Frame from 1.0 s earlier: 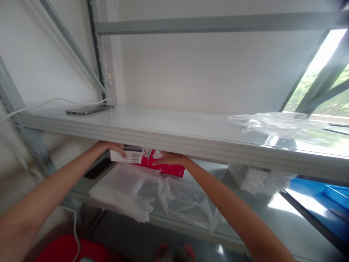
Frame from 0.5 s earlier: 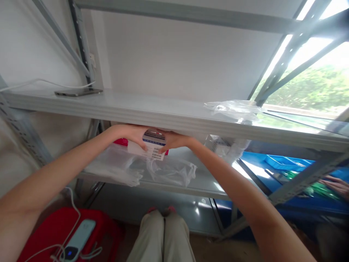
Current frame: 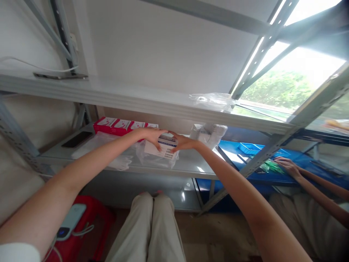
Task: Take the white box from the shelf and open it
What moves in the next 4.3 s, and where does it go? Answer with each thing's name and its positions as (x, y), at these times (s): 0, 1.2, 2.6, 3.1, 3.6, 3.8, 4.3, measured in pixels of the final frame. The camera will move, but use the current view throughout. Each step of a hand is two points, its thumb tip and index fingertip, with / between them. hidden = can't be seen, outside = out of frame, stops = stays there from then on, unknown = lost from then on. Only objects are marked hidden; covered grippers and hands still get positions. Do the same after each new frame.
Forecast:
clear plastic bag: (158, 159) (158, 159) (162, 155) stops
right hand: (170, 153)/(165, 131) (169, 148)/(162, 129) (173, 148)/(173, 146) (172, 143)/(171, 145) (171, 144)/(168, 142) (171, 143)/(168, 141) (165, 147)/(165, 144)

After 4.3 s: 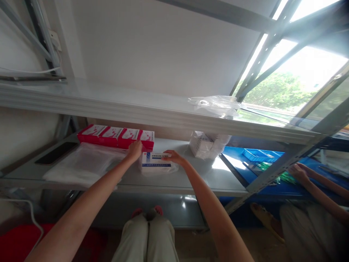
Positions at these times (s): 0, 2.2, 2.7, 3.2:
white box with blue stripe: (156, 162) hidden (157, 164) (159, 171)
left hand: (142, 144)/(142, 146) (134, 156)/(137, 148) (133, 157)/(137, 146) (141, 152)/(140, 146)

